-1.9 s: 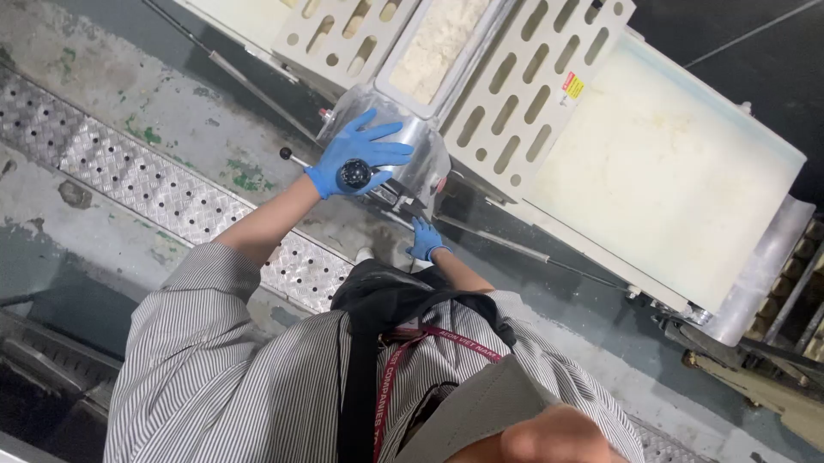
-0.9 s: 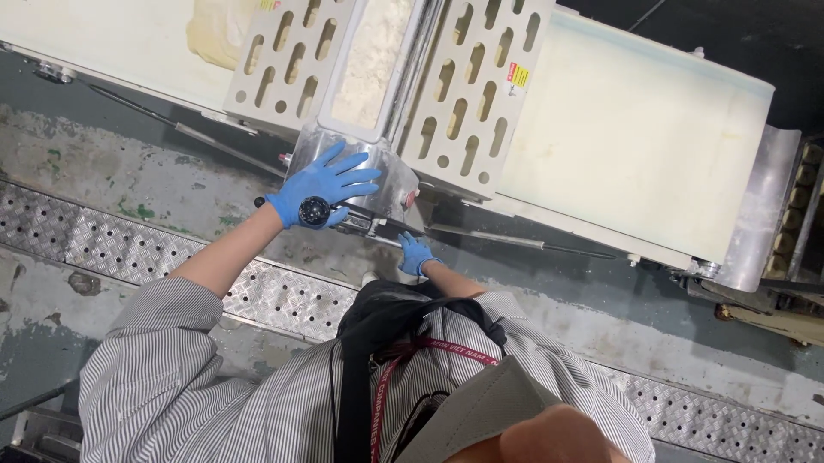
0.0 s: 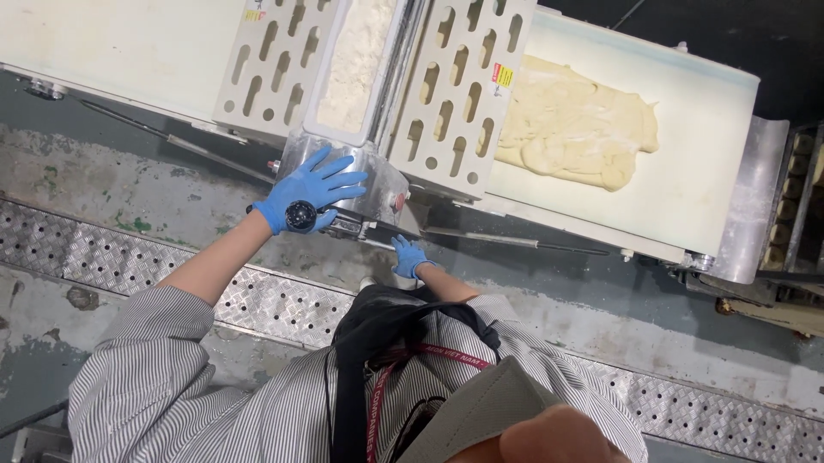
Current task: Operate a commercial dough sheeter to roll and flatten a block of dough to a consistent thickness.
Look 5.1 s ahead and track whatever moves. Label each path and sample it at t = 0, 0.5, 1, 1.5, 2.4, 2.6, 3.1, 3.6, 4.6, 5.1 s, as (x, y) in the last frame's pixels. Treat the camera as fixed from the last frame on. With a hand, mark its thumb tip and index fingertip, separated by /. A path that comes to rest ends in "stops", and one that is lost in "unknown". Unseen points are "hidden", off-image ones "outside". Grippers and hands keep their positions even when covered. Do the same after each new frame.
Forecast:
thickness lever with large black knob: (300, 216) (306, 209) (320, 204) (321, 205) (324, 209) (317, 209) (308, 206) stops
metal control bar with two small black knobs: (328, 231) (337, 224) (348, 227) (354, 228) (353, 233) (353, 232) (347, 230) (346, 227) (347, 230) (328, 218)
left hand: (330, 213)/(362, 190) (332, 210)/(361, 187) (341, 204)/(359, 186) (347, 222)/(354, 203) (351, 218)/(357, 211) (347, 219)/(357, 210) (342, 215)/(355, 207) stops
right hand: (391, 269)/(393, 236) (393, 267)/(395, 233) (394, 249)/(408, 250) (393, 248)/(397, 236) (396, 254)/(397, 237) (393, 254)/(394, 237) (389, 253)/(388, 233) (386, 255)/(382, 230) (387, 253)/(384, 230) (389, 264)/(390, 223)

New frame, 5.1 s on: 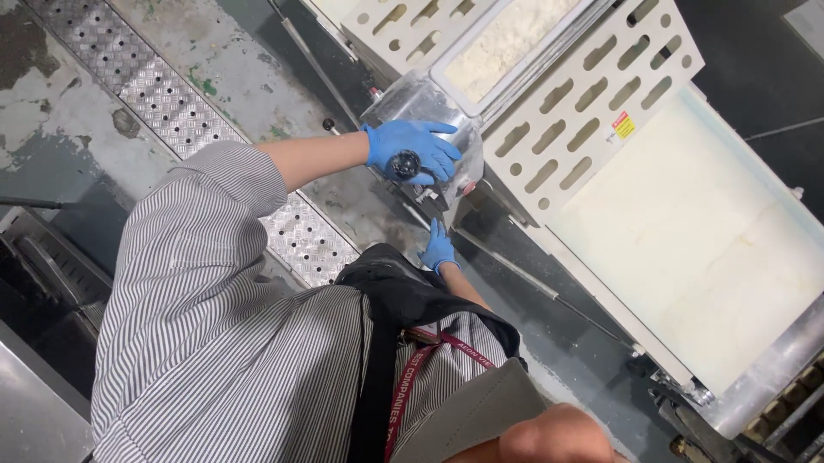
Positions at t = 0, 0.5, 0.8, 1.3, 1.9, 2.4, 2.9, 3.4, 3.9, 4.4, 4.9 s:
thickness lever with large black knob: (406, 165) (418, 179) (415, 177) (408, 167) (414, 164) (420, 162) (421, 165) stops
left hand: (429, 185)/(440, 184) (432, 200)/(439, 185) (431, 196)/(437, 187) (432, 180)/(434, 181) (440, 177)/(444, 179) (444, 179)/(450, 179) (440, 186)/(459, 180) (450, 187)/(452, 177) (448, 187)/(452, 181) (449, 183)/(450, 178) (450, 179)/(450, 176)
right hand: (416, 252)/(436, 216) (416, 249)/(436, 218) (415, 247)/(435, 216) (411, 245)/(432, 215) (410, 244)/(432, 213) (414, 241)/(436, 210) (416, 241)/(435, 210) (426, 230)/(433, 227) stops

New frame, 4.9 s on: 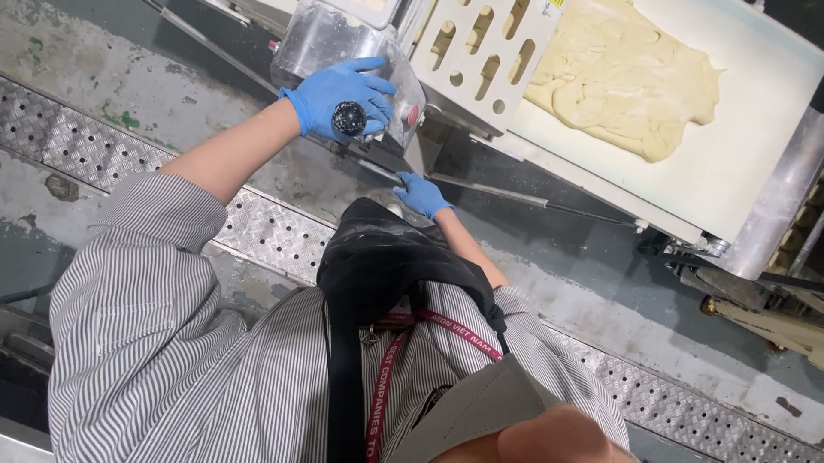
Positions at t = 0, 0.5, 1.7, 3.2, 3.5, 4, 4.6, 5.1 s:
thickness lever with large black knob: (348, 118) (348, 119) (345, 119) (341, 139) (339, 139) (338, 136) (349, 141) (358, 161)
metal control bar with two small black knobs: (341, 154) (340, 155) (338, 154) (313, 154) (313, 154) (314, 153) (324, 152) (362, 167)
left hand: (377, 125)/(376, 122) (377, 126)/(377, 123) (369, 125)/(370, 124) (358, 152)/(370, 135) (355, 149)/(367, 138) (356, 144)/(359, 140) (368, 144)/(370, 141) (374, 137)/(379, 143)
right hand: (394, 189)/(397, 173) (395, 190)/(399, 173) (393, 191)/(397, 171) (378, 211)/(391, 172) (378, 210)/(390, 172) (381, 209)/(391, 170) (385, 207)/(393, 170) (504, 190)/(504, 187)

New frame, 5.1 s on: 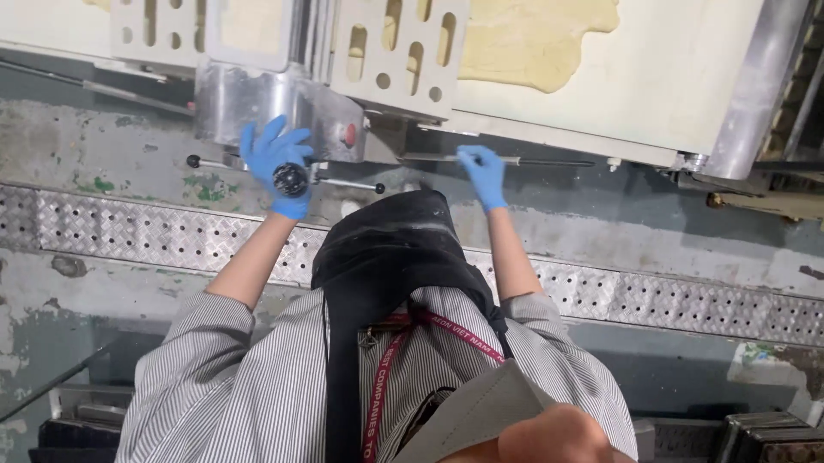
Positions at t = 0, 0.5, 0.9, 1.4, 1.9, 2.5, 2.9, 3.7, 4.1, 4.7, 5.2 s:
pale yellow dough: (528, 36) (528, 36) (523, 66) (560, 87) (562, 81) (527, 71) (498, 79) (516, 65) (513, 85) (575, 113) (541, 117)
thickness lever with large black knob: (291, 180) (245, 238) stops
metal control bar with two small black knobs: (286, 175) (286, 175) (251, 224) (247, 228) (313, 199) stops
left hand: (303, 148)/(310, 151) (203, 215)/(185, 222) (282, 223)/(302, 216) (292, 216)/(307, 213) (501, 88)/(511, 87) (513, 80)/(503, 71) (398, 119)/(388, 111) (373, 82)/(375, 77) (380, 104)/(374, 90) (571, 110)/(563, 107) unknown
right hand: (460, 153)/(460, 150) (682, 78)/(703, 80) (682, 61)/(655, 61) (791, 90)/(801, 79) (621, 53)/(627, 28) (602, 95)/(628, 65) (597, 24)/outside (606, 71)/(627, 54) (602, 97)/(639, 73) (594, 131)/(578, 116) (550, 141)/(554, 146)

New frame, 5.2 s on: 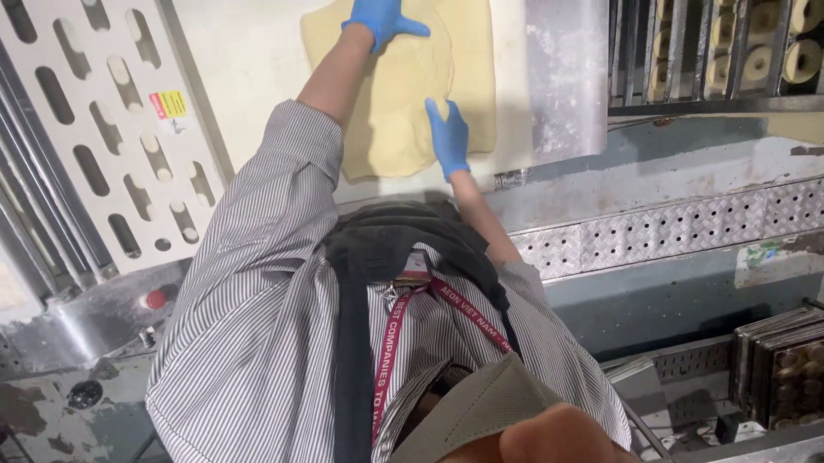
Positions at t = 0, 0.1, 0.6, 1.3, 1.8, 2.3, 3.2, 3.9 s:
pale yellow dough: (402, 84) (398, 79) (395, 88) (379, 117) (391, 105) (361, 26) (389, 68) (377, 68)
right hand: (431, 101)/(443, 101) (426, 102)/(439, 96) (449, 103)/(473, 90) (422, 125)/(455, 127) (427, 134)/(450, 102) (433, 50)/(414, 36) outside (391, 137)/(413, 89)

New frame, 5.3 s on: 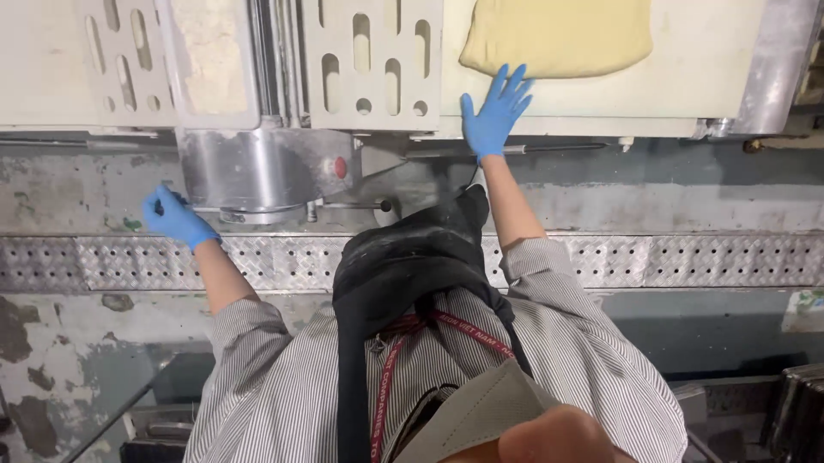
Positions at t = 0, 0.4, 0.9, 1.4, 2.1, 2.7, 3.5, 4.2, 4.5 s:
thickness lever with large black knob: (160, 207) (135, 200) (135, 200) (135, 200) (135, 200) (116, 190) (69, 181) (69, 178) (73, 172)
metal control bar with two small black knobs: (303, 206) (275, 199) (292, 196) (292, 199) (292, 197) (275, 191) (260, 179) stops
left hand: (158, 183)/(165, 188) (254, 207)/(229, 192) (285, 209)/(250, 183) (287, 205)/(251, 177) (288, 204)/(250, 179) (83, 196)/(97, 161) (50, 146)/(83, 161) (48, 148)/(83, 157) (49, 138)/(86, 149)
right hand: (462, 93)/(508, 62) (411, 96)/(410, 95) (420, 90)/(419, 98) (422, 87)/(425, 95) (414, 111)/(435, 95) (343, 197)/(350, 184) (344, 208)/(338, 163) stops

